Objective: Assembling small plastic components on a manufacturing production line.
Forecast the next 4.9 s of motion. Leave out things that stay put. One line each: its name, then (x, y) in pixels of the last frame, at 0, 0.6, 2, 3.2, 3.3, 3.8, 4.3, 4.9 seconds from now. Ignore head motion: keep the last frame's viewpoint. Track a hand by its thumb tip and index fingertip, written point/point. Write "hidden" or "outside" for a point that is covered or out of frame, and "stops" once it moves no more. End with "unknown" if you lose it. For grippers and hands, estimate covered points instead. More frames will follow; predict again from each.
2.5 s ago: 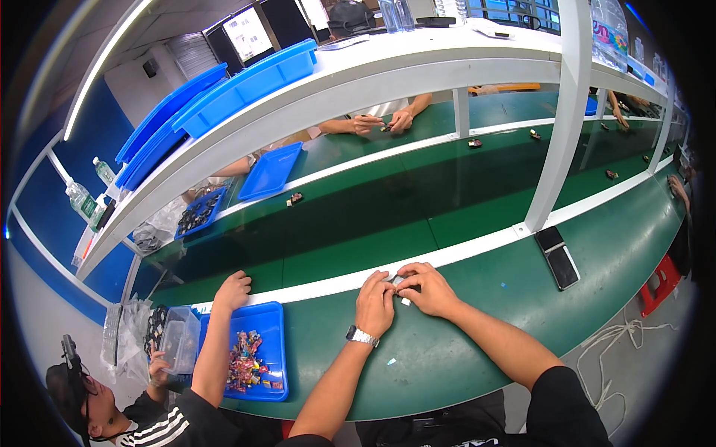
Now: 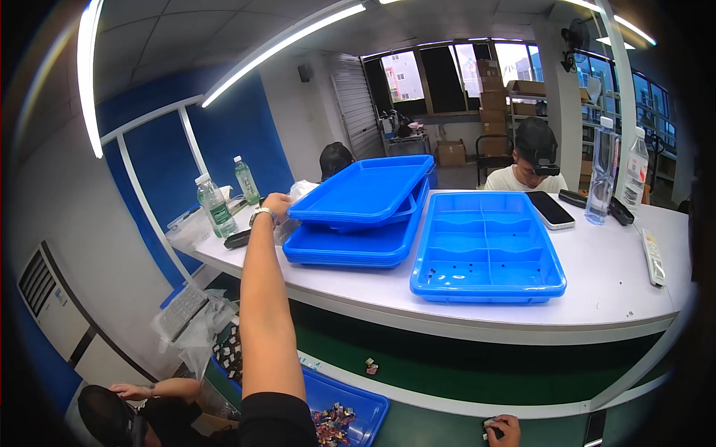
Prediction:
clear plastic bag of small parts: (300, 192) (372, 122) (591, 258) (514, 235) (506, 239) (499, 243) (498, 233) (495, 213)
left hand: (295, 204)/(293, 202) (354, 125)/(360, 116) (560, 238)/(559, 222) (489, 203)/(486, 179) (497, 216)/(490, 192) (493, 195)/(487, 203) (498, 181)/(494, 202) (483, 208)/(487, 201)
right hand: (489, 431)/(491, 424) (487, 427)/(489, 423) (616, 251)/(610, 240) (530, 194)/(528, 179) (521, 199)/(519, 181) (514, 234)/(514, 228) (515, 238)/(502, 222) (507, 222)/(502, 205)

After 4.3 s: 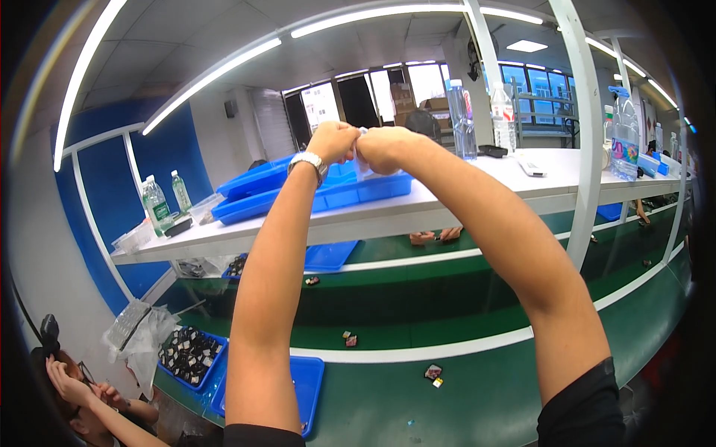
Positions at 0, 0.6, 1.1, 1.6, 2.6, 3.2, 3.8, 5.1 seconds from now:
clear plastic bag of small parts: (364, 163) (367, 161) (374, 153) (381, 151) (381, 151) (379, 151) (380, 154) (368, 156)
left hand: (357, 130)/(357, 146) (350, 151)/(356, 150) (371, 171)/(369, 170) (350, 167)/(344, 149) (402, 230)/(400, 229) (367, 141)/(371, 143) (377, 153)/(363, 152) (363, 130)/(360, 132)
right hand: (377, 164)/(369, 161) (379, 166)/(375, 158) (381, 156)/(380, 153) (396, 166)/(390, 174) (433, 261)/(427, 264) (451, 314)/(445, 315) (452, 321)/(447, 323) (390, 162)/(386, 163)

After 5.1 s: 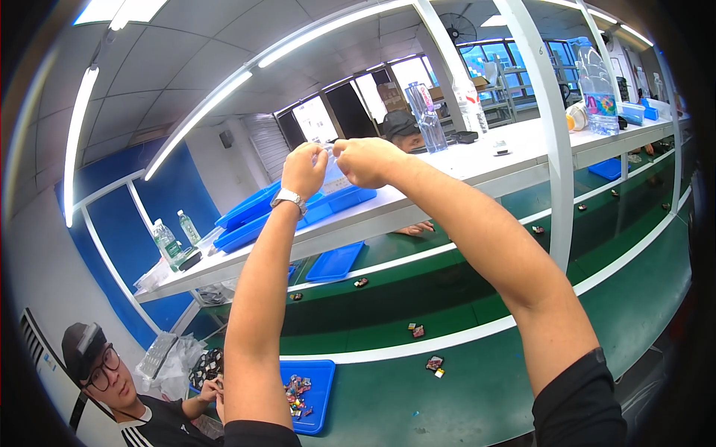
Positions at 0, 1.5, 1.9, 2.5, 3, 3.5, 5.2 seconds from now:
left hand: (323, 151)/(323, 152) (332, 168)/(336, 171) (318, 173)/(315, 165) (370, 399)/(370, 392) (363, 384)/(364, 385) (307, 164)/(304, 163) (435, 373)/(434, 360)
right hand: (351, 175)/(350, 177) (334, 169)/(334, 169) (338, 166)/(340, 162) (456, 351)/(455, 352) (462, 311)/(463, 311) (466, 308)/(466, 311) (487, 352)/(488, 352)

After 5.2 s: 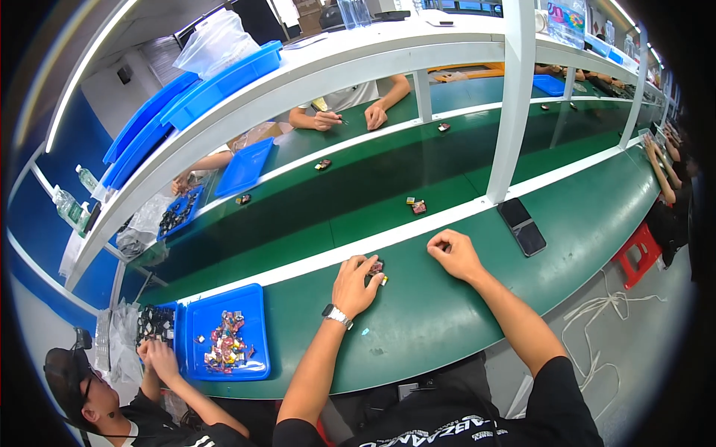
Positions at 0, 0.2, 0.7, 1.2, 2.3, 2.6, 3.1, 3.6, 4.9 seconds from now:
small black component with silver face and yellow battery: (376, 269) (377, 287) (377, 329) stops
small black component with red circuit board: (418, 207) (418, 207) (418, 207) (418, 207) (346, 260) (347, 258) (349, 262) (353, 260) (354, 255)
left hand: (378, 273)/(374, 259) (380, 291)/(377, 274) (379, 337)/(374, 316) (370, 286)/(372, 277) (356, 267)/(359, 252) (360, 271)/(358, 253) (362, 275)/(361, 255) (361, 273)/(361, 256) (353, 269)/(356, 258)
right hand: (433, 246)/(433, 245) (411, 293)/(411, 289) (400, 320)/(400, 315) (443, 222)/(443, 212) (368, 268)/(359, 255) (365, 268)/(363, 259) (369, 272)/(367, 266) (368, 274)/(368, 272) (362, 273)/(357, 267)

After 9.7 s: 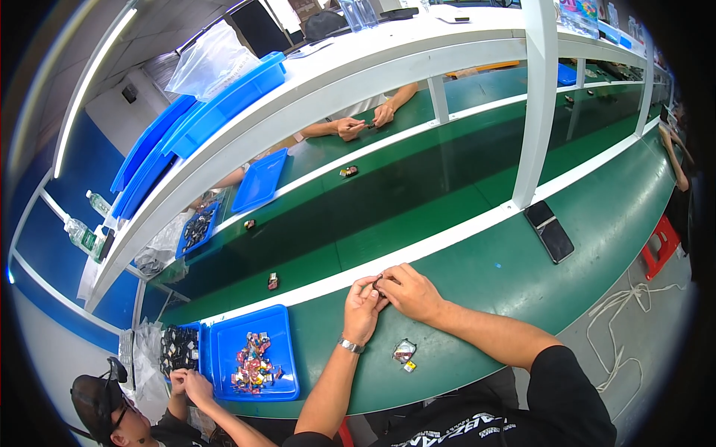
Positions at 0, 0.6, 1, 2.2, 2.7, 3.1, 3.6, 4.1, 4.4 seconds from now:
small black component with red circuit board: (377, 284) (386, 286) (433, 204) (459, 194) stops
small black component with red circuit board: (273, 280) (273, 280) (273, 280) (278, 271) (365, 312) (378, 296) stops
left hand: (376, 290)/(375, 279) (382, 289)/(381, 275) (391, 284)/(393, 281) (402, 284)/(398, 283) (373, 282)/(392, 285) (376, 286)/(382, 275) (378, 288)/(381, 277) (384, 294)/(384, 277) (383, 294)/(384, 278)
right hand: (385, 291)/(383, 285) (389, 282)/(385, 273) (430, 199)/(437, 191) (305, 268)/(313, 246) (397, 302)/(377, 278) (392, 294)/(387, 287) (393, 293)/(392, 288) stops

